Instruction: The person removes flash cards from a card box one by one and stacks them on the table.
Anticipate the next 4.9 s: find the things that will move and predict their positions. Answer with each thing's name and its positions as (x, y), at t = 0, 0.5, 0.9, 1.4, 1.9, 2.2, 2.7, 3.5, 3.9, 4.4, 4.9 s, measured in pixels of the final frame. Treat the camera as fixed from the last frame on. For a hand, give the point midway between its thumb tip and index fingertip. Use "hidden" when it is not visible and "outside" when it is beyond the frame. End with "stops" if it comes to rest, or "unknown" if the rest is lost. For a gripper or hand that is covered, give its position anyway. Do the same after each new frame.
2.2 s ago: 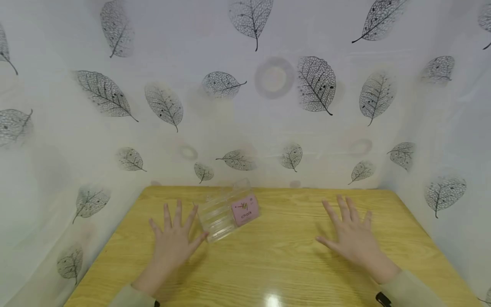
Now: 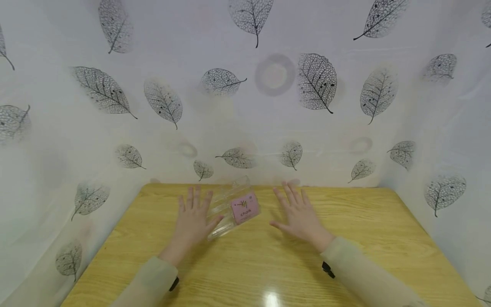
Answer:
clear plastic card box: (229, 211) (229, 211) (229, 211) (228, 211) (231, 211) (235, 212) (241, 213) (253, 215) (257, 218) (262, 221) (266, 224)
pink chalk flash card: (245, 208) (245, 208) (245, 208) (246, 208) (249, 210) (253, 212) (258, 215) (270, 220) (274, 224) (279, 228) (283, 233)
left hand: (216, 204) (219, 203) (218, 205) (218, 207) (222, 207) (226, 208) (230, 209) (242, 210) (247, 212) (253, 214) (257, 217)
right hand: (273, 206) (261, 202) (256, 201) (252, 201) (252, 200) (256, 201) (263, 205) (279, 211) (283, 216) (288, 221) (292, 226)

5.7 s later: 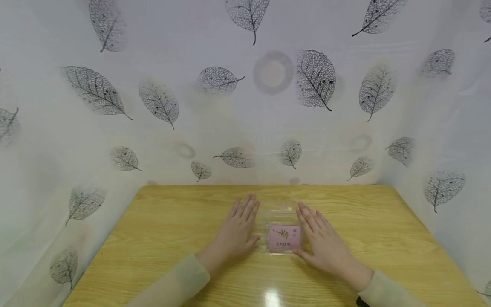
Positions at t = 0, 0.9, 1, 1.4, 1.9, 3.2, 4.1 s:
right hand: (295, 230) (295, 230) (295, 230) (296, 228) (302, 219) (303, 224) (301, 230)

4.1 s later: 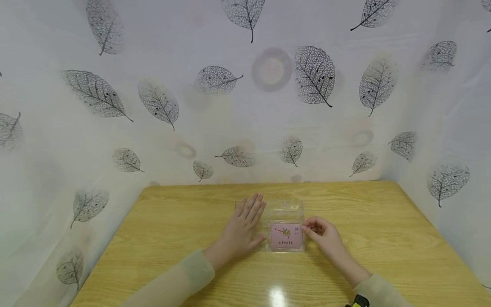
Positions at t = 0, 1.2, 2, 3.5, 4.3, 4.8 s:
pink chalk flash card: (286, 236) (287, 235) (290, 235) (295, 227) (308, 222) (317, 221)
right hand: (303, 228) (302, 231) (303, 228) (309, 218) (322, 212) (331, 211)

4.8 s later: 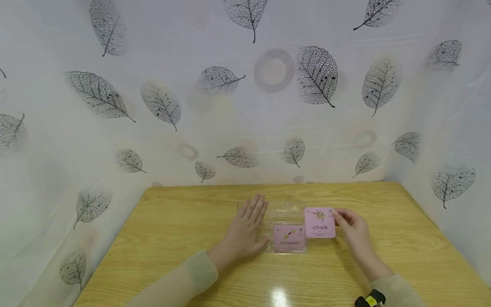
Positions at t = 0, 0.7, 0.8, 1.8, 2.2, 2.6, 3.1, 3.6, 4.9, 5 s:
pink chalk flash card: (320, 223) (329, 224) (330, 224) (334, 232) stops
right hand: (334, 212) (344, 215) (345, 216) (346, 221) (348, 222) (350, 222) (349, 221) (343, 218) (325, 217) (323, 218)

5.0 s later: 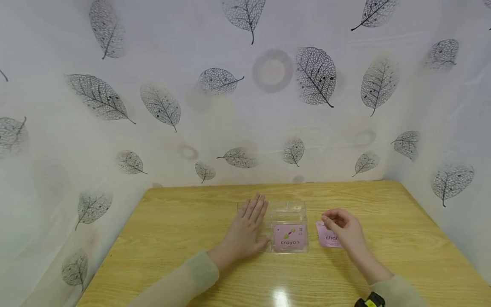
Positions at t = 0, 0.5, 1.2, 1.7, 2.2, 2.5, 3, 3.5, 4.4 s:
right hand: (323, 217) (316, 220) (310, 226) (308, 228) stops

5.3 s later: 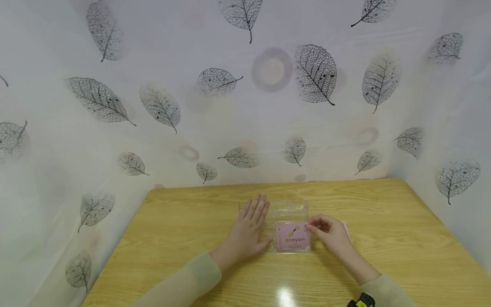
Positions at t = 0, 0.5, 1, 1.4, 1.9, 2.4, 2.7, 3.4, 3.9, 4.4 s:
pink crayon flash card: (295, 235) (296, 232) (297, 229) (299, 228) (303, 227) (306, 225) (309, 224) (315, 223) (322, 221) (329, 222)
right hand: (307, 226) (309, 223) (310, 221) (312, 219) (316, 216) (320, 214) (323, 213) (330, 213) (337, 210) (344, 211)

